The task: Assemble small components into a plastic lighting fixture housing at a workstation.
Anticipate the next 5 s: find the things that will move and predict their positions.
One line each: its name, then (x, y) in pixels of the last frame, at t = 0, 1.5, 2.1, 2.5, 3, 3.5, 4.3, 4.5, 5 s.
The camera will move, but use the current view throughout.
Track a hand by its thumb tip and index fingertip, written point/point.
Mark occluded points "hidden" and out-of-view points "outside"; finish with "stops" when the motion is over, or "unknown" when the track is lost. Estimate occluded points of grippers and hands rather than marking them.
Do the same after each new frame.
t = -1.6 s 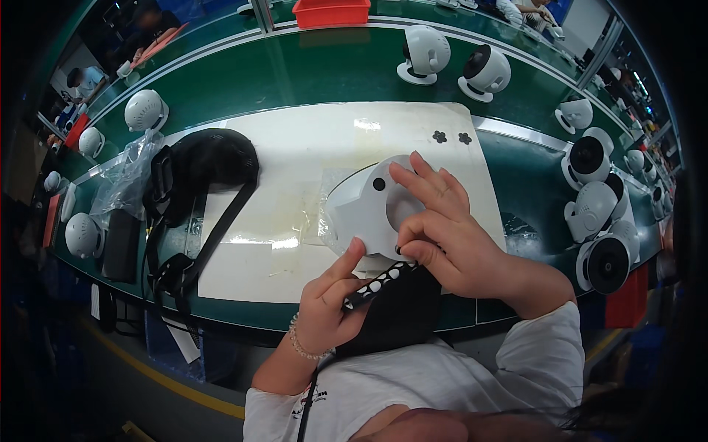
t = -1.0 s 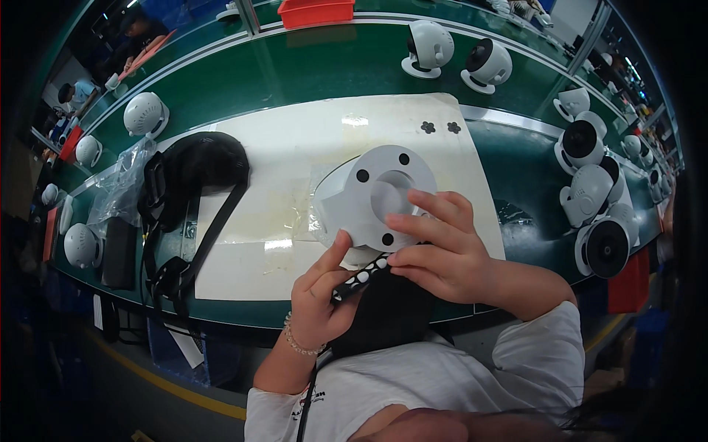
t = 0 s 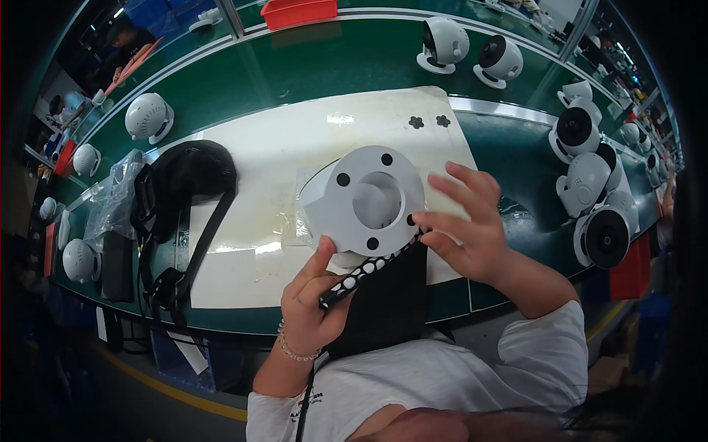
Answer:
black sheet of adhesive pads: (379, 296) (395, 290) (385, 278) (386, 290) (383, 300) (357, 295) (350, 298) (349, 293) (356, 311)
white round fixture housing: (363, 202) (486, 47) stops
white round fixture housing: (444, 44) (475, 46) (509, 93) (513, 100) (391, 168) (342, 194) stops
white round fixture housing: (499, 61) (514, 54) (549, 99) (546, 109) stops
left hand: (346, 283)/(339, 279) (356, 298)/(342, 285) (346, 284)/(339, 269) (348, 282)/(343, 266) (355, 295)/(351, 282) (317, 286)/(287, 264) (314, 286)/(299, 279) (316, 286)/(304, 282) (339, 294)/(326, 292)
right hand: (424, 235)/(424, 205) (473, 65)/(497, 65) (508, 121)/(524, 115) (484, 140)/(496, 124) (445, 112)/(431, 113) (403, 276)/(385, 223) (396, 259)/(396, 265) (384, 273)/(386, 273) (371, 299)/(354, 312)

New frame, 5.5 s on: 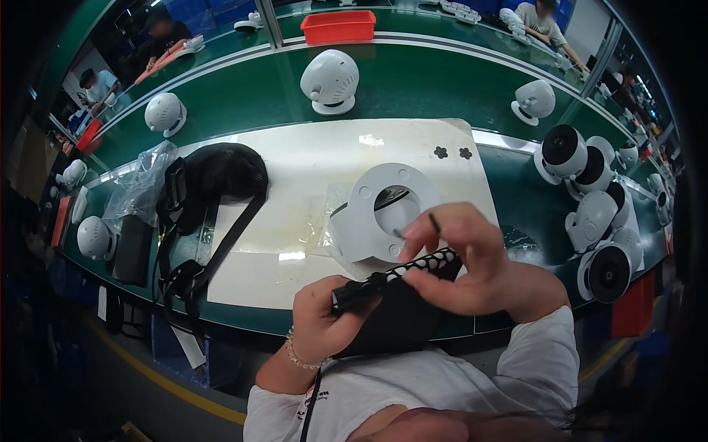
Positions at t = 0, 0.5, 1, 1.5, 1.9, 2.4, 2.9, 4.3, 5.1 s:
white round fixture housing: (383, 214) (383, 214) (383, 221) (385, 225) (384, 229) (388, 225) hidden (381, 234) (424, 80)
white round fixture housing: (330, 81) (330, 81) (330, 81) (330, 81) (330, 81) (330, 81) (330, 81) (330, 81) (489, 96)
right hand: (420, 271)/(433, 225) (427, 227)/(434, 179) (414, 176)/(405, 106) (402, 202)/(394, 140) (384, 209)/(376, 146) (409, 246)/(411, 231) (417, 277)/(412, 258) (427, 229)/(415, 207) (451, 117)/(461, 111)

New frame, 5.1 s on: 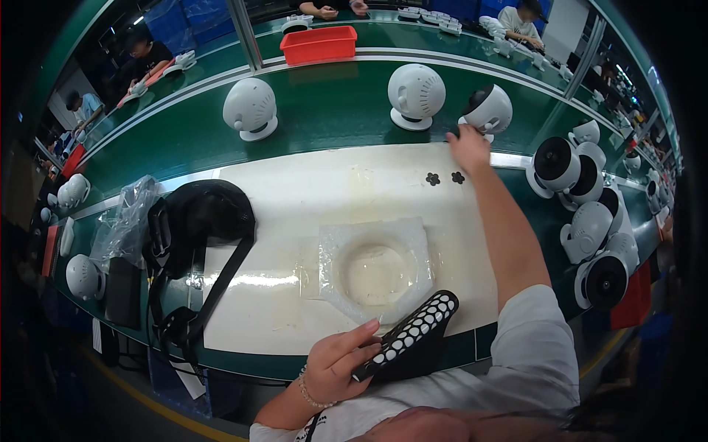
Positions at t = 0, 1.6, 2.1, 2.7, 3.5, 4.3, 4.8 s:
black sheet of adhesive pads: (412, 343) (384, 371) (396, 381) (404, 355) (404, 357) (400, 363) (399, 372)
white round fixture housing: (487, 112) (381, 277) (381, 277) (385, 279) (373, 286) (382, 282) (388, 271)
left hand: (368, 361)/(374, 345) (373, 343)/(369, 338) (376, 353)/(380, 343) (380, 344)/(376, 337) stops
right hand: (445, 133)/(455, 125) (409, 349)/(395, 352) (397, 364)/(369, 346) (422, 230)/(425, 175) (394, 261)/(367, 207) (417, 318)/(415, 310) (403, 349)/(404, 346)

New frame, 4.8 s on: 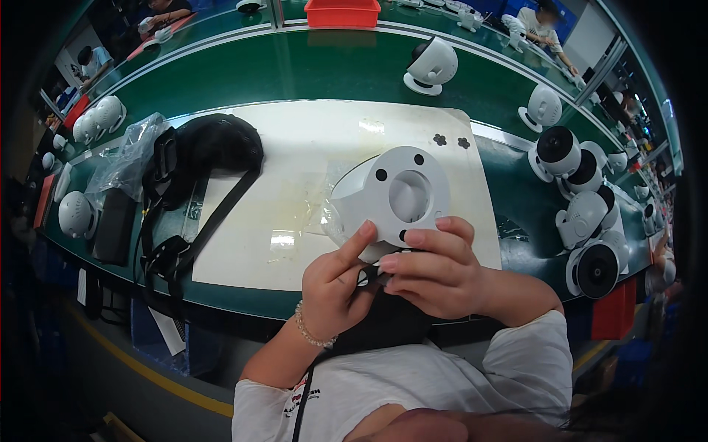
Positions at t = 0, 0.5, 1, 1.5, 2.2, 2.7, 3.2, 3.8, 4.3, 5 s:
black sheet of adhesive pads: (392, 312) (400, 293) (407, 291) (417, 288) (423, 294) (404, 292) (406, 290) (392, 288) (389, 291) (400, 293)
white round fixture housing: (391, 199) (393, 199) (410, 180) (425, 66) (455, 76) stops
white round fixture housing: (430, 64) (430, 64) (430, 64) (430, 64) (495, 100) (401, 198) stops
left hand: (375, 275)/(367, 267) (375, 274)/(364, 269) (382, 281)/(375, 272) (383, 288)/(378, 274) (392, 292)/(382, 282) (371, 287)/(365, 277) (371, 286)/(360, 262) (357, 277)/(350, 265) (360, 279)/(354, 273) (381, 280)/(370, 269)
right hand: (400, 280)/(402, 274) (446, 225)/(448, 215) (452, 175)/(440, 154) (409, 101)/(410, 100) (493, 95)/(501, 92) (432, 176)/(422, 161) (437, 263)/(456, 229) (454, 250)/(460, 239) (442, 266)/(469, 275) (437, 161)/(446, 93)

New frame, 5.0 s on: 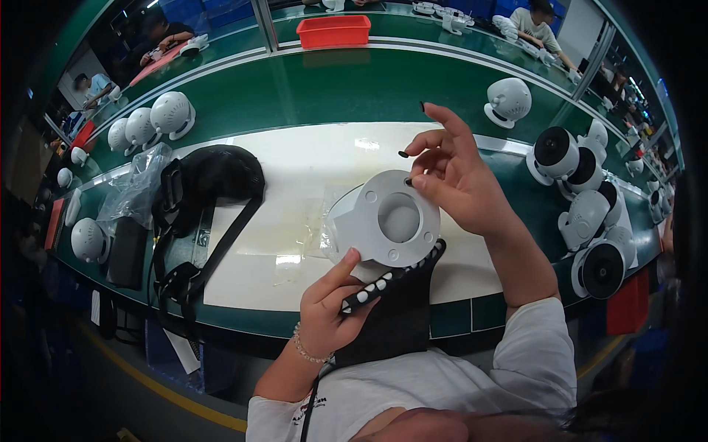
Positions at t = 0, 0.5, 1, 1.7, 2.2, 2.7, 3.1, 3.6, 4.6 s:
black sheet of adhesive pads: (393, 309) (395, 309) (393, 311) (392, 315) (392, 319) (397, 312) (399, 311) (366, 304) (332, 307)
white round fixture housing: (384, 221) (388, 220) (380, 224) (371, 222) (383, 222) (390, 220) (394, 220) (423, 87) (524, 108)
white round fixture housing: (173, 114) (173, 114) (173, 114) (173, 114) (173, 114) (173, 114) (173, 114) (173, 114) (284, 119)
left hand: (375, 297)/(362, 287) (373, 299)/(361, 292) (371, 297)/(359, 289) (375, 302)/(361, 287) (380, 302)/(366, 290) (375, 299)/(365, 287) (375, 298)/(365, 288) (335, 308)/(320, 301) (300, 316)/(292, 300)
right hand: (421, 180)/(424, 110) (426, 183)/(428, 112) (389, 199)/(376, 142) (402, 263)/(407, 256) (407, 293)/(402, 276) (436, 240)/(437, 235) (441, 245)/(442, 214) (443, 112)/(439, 102) (307, 109)/(316, 98)

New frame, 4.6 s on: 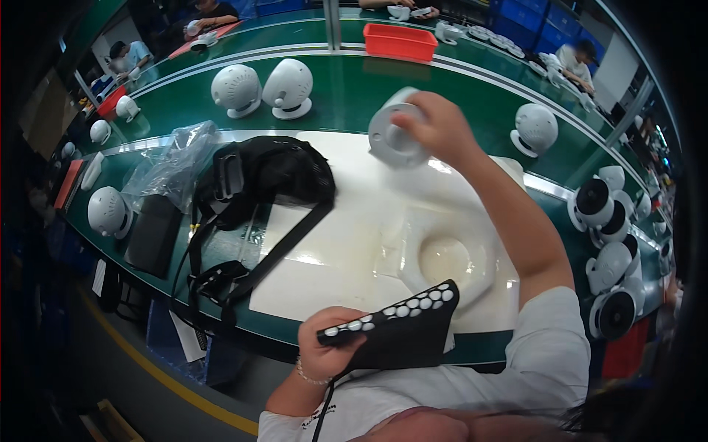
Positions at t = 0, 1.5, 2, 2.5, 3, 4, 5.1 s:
black sheet of adhesive pads: (404, 328) (441, 346) (452, 338) (457, 334) (466, 331) (461, 337) (457, 342)
white round fixture housing: (400, 129) (481, 250) (481, 250) (481, 250) (481, 254) (471, 258) (478, 253)
left hand: (367, 334)/(362, 318) (427, 338)/(424, 331) (433, 332)/(430, 325) (444, 330)/(441, 322) (445, 325)/(440, 316) (444, 325)/(436, 314) (445, 319)/(440, 311)
right hand: (398, 120)/(404, 111) (482, 336)/(488, 338) (508, 305)/(539, 293) (498, 335)/(505, 322) (512, 222)/(524, 158) (495, 251)/(493, 222) (487, 301)/(489, 285)

